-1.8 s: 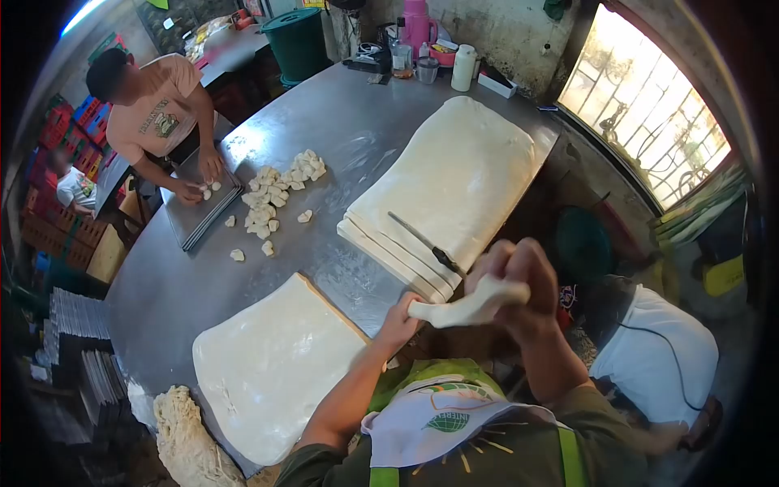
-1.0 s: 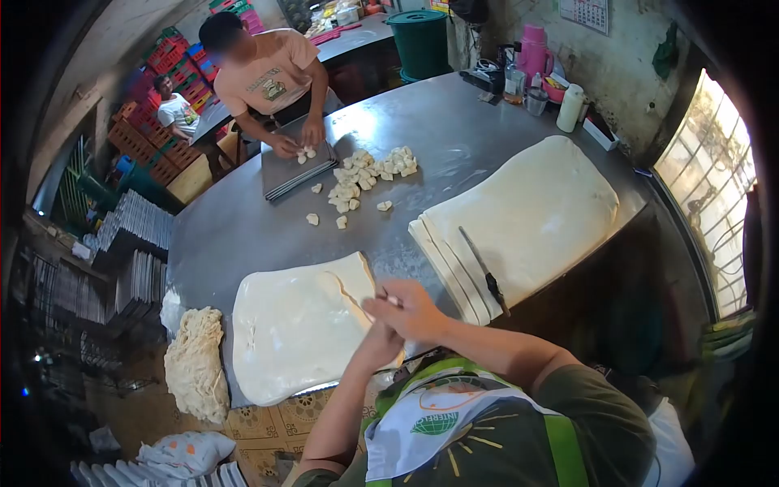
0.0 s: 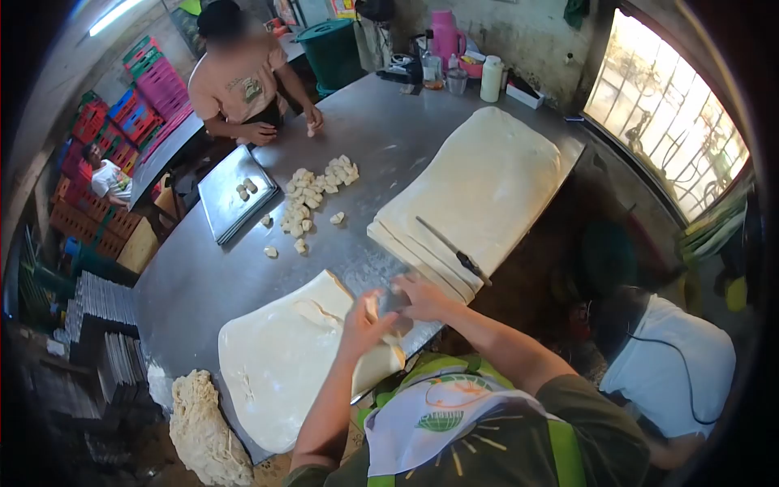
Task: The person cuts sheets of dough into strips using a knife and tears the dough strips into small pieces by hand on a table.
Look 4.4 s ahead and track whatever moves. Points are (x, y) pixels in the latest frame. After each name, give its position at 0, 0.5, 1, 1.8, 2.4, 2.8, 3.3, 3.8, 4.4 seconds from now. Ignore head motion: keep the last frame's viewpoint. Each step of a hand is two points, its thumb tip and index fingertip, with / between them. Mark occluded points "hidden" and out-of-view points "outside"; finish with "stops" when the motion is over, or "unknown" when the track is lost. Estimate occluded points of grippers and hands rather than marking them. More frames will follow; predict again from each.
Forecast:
long dough strip: (353, 321) (359, 326) (357, 322) (355, 325) (358, 324) (346, 310) (341, 309) (355, 315) (351, 316)
left hand: (384, 316)/(385, 298) (398, 324)/(396, 307) (380, 306)/(375, 284) (380, 325)/(386, 316) (398, 316)/(393, 297) (368, 300)/(360, 282) (371, 312)/(369, 300) (389, 320)/(386, 308) (381, 319)/(386, 293)
right hand: (396, 303)/(403, 291) (389, 296)/(394, 284) (375, 304)/(377, 286) (384, 300)/(392, 284) (384, 291)/(390, 281) (362, 311)/(362, 292) (371, 303)/(376, 295) (375, 293)/(381, 279) (380, 294)/(383, 280)

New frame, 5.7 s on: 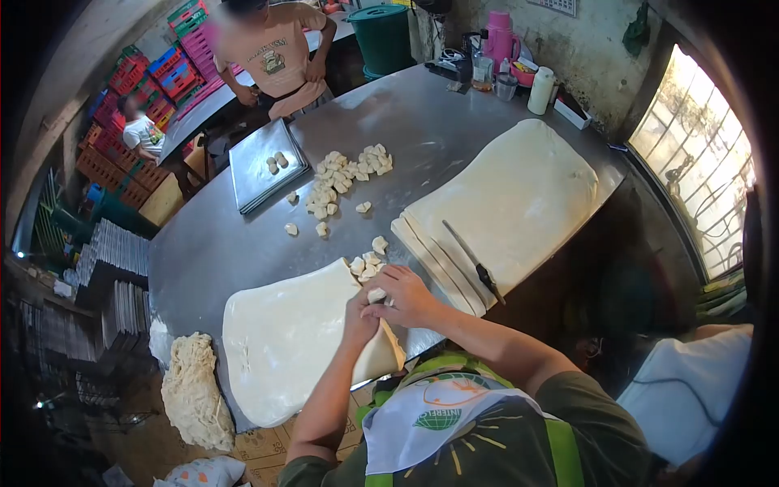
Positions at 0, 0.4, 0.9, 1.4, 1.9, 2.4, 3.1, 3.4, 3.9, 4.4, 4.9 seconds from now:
long dough strip: (375, 298) (371, 298) (395, 320) (370, 288) (379, 309) (380, 311) (346, 301) (359, 302) (371, 324) (353, 302) (373, 291)
left hand: (386, 308)/(389, 288) (381, 301)/(385, 288) (397, 322)/(407, 316) (373, 291)/(373, 265) (381, 315)/(389, 297) (381, 312)/(386, 309) (358, 293)/(357, 284) (367, 305)/(361, 298) (380, 311)/(386, 306) (369, 301)/(368, 280) (381, 299)/(382, 281)
right hand: (372, 305)/(373, 288) (383, 298)/(387, 283) (403, 287)/(408, 277) (367, 289)/(372, 276) (395, 289)/(400, 280) (378, 290)/(384, 282) (365, 272)/(354, 279) (366, 278)/(364, 276) (368, 302)/(366, 299) (371, 286)/(377, 265) (371, 310)/(371, 285)

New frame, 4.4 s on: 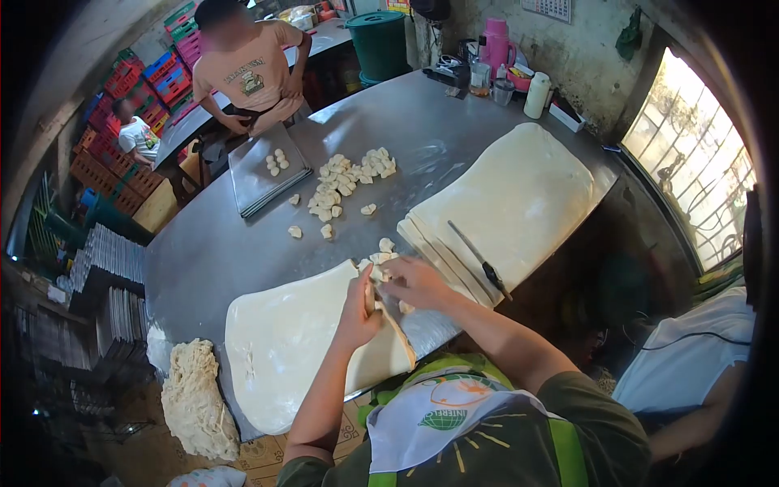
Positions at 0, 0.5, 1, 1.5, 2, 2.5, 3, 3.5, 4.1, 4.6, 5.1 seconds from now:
long dough strip: (370, 300) (389, 288) (377, 293) (417, 321) (413, 293) hidden hidden hidden hidden hidden hidden
long dough strip: (432, 262) (432, 262) (432, 262) (432, 262) (432, 262) (432, 262) (437, 265) (442, 268) (509, 291) (447, 301) (359, 317)
handful of torn dough pieces: (381, 259) (381, 259) (381, 259) (381, 259) (381, 259) (381, 259) (350, 164) (362, 161) hidden hidden hidden
left hand: (386, 298)/(384, 277) (396, 297)/(396, 278) (390, 309)/(393, 289) (421, 310)/(428, 296) (412, 308)/(414, 299) (360, 294)/(348, 277) (347, 175)/(336, 163) (388, 311)/(395, 304) (477, 303)/(466, 275) (377, 324)/(380, 311) (420, 330)/(417, 308)
right hand: (387, 283)/(392, 262) (389, 307)/(388, 282) (393, 292)/(400, 279) (411, 296)/(413, 285) (407, 295)/(408, 288) (409, 313)/(412, 274) (362, 172)/(374, 146) (398, 228)/(399, 224) (541, 315)/(549, 290) (511, 276)/(526, 271) (384, 336)/(392, 326)

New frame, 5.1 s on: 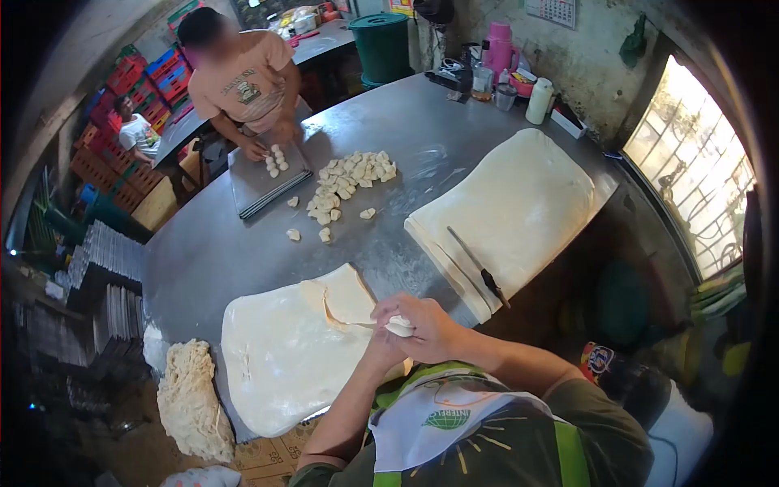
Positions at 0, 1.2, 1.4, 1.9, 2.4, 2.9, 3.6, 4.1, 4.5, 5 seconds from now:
long dough strip: (355, 325) (369, 324) (365, 322) (372, 323) (364, 327) (353, 326) (358, 325) (349, 317) (348, 318) (363, 318)
left hand: (417, 337)/(414, 315) (417, 323)/(425, 316) (395, 291)/(401, 279) (417, 317)/(422, 301) (407, 324)/(410, 312) (394, 303)/(395, 292) (395, 311)/(393, 293) (379, 300)/(377, 283) (389, 315)/(393, 299) (394, 323)/(402, 309)
right hand: (380, 345)/(389, 336) (423, 297)/(430, 290) (402, 292)/(404, 278) (418, 287)/(422, 274) (408, 297)/(409, 288) (385, 309)/(386, 292) (387, 301)/(385, 283) (378, 323)/(374, 304) (398, 292)/(405, 274) (391, 295)/(394, 279)

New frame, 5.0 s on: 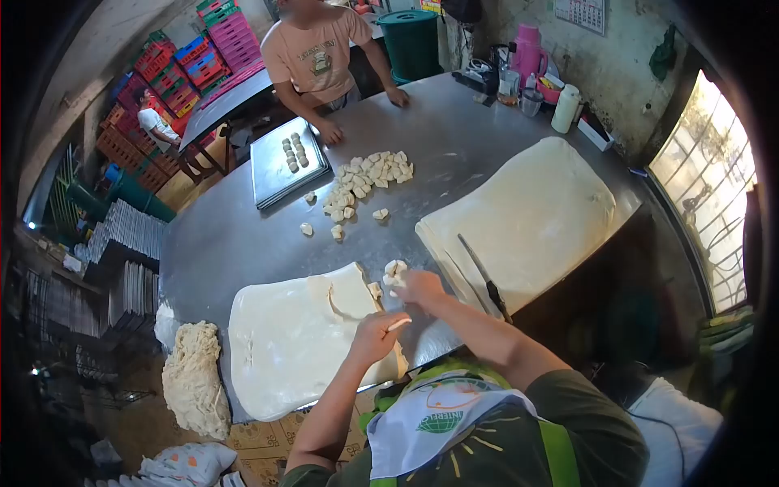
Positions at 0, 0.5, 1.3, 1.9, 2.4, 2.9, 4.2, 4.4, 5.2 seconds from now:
long dough strip: (359, 320) (352, 314) (361, 311) (359, 309) (353, 303) (361, 303) (388, 311) (393, 316) (371, 284)
left hand: (390, 327)/(399, 315) (385, 310)/(387, 301) (390, 325)/(397, 304) (383, 316)/(389, 295) (370, 304)/(375, 284) (361, 292)/(362, 272) (394, 311)/(401, 296) (383, 294)/(388, 282) (370, 292)/(374, 270)
right hand: (392, 298)/(397, 283) (374, 296)/(384, 286) (392, 292)/(402, 284) (387, 287)/(395, 278) (358, 304)/(362, 294) (366, 316)/(367, 301) (409, 292)/(418, 279) (383, 304)/(381, 286) (370, 292)/(368, 280)

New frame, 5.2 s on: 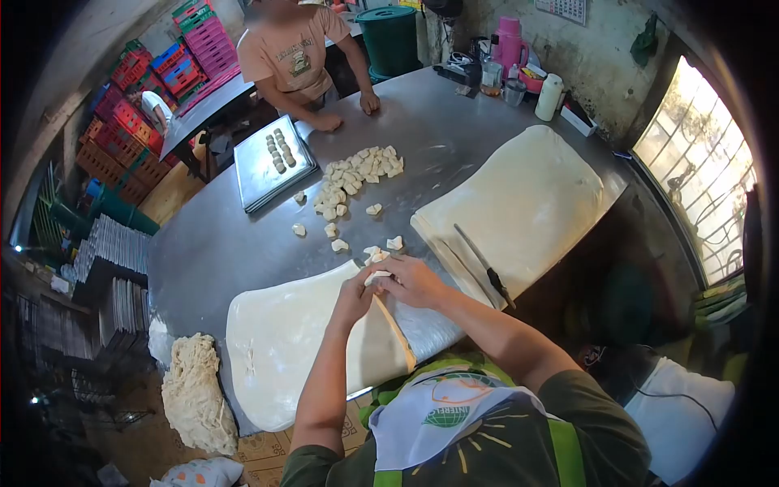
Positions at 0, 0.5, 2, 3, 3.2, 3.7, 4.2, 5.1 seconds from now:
long dough strip: (376, 279) (397, 297) (411, 287) hidden hidden hidden hidden hidden
long dough strip: (448, 263) (448, 263) (448, 263) (448, 263) (448, 263) (448, 263) (463, 257) (392, 308)
handful of torn dough pieces: (380, 256) (380, 256) (380, 256) (394, 196) (403, 124) (396, 136) stops
left hand: (374, 288)/(376, 265) (399, 305)/(403, 288) (407, 296)/(409, 279) (382, 201)/(375, 176) (374, 171)/(363, 162) (402, 305)/(408, 295) (429, 258)/(416, 252) (301, 324)/(301, 303)
right hand: (378, 287)/(374, 275) (399, 302)/(398, 293) (403, 296)/(404, 280) (389, 203)/(402, 173) (387, 154)/(402, 132) (416, 221)/(414, 216) (461, 255)/(457, 246) (485, 308)/(483, 319)

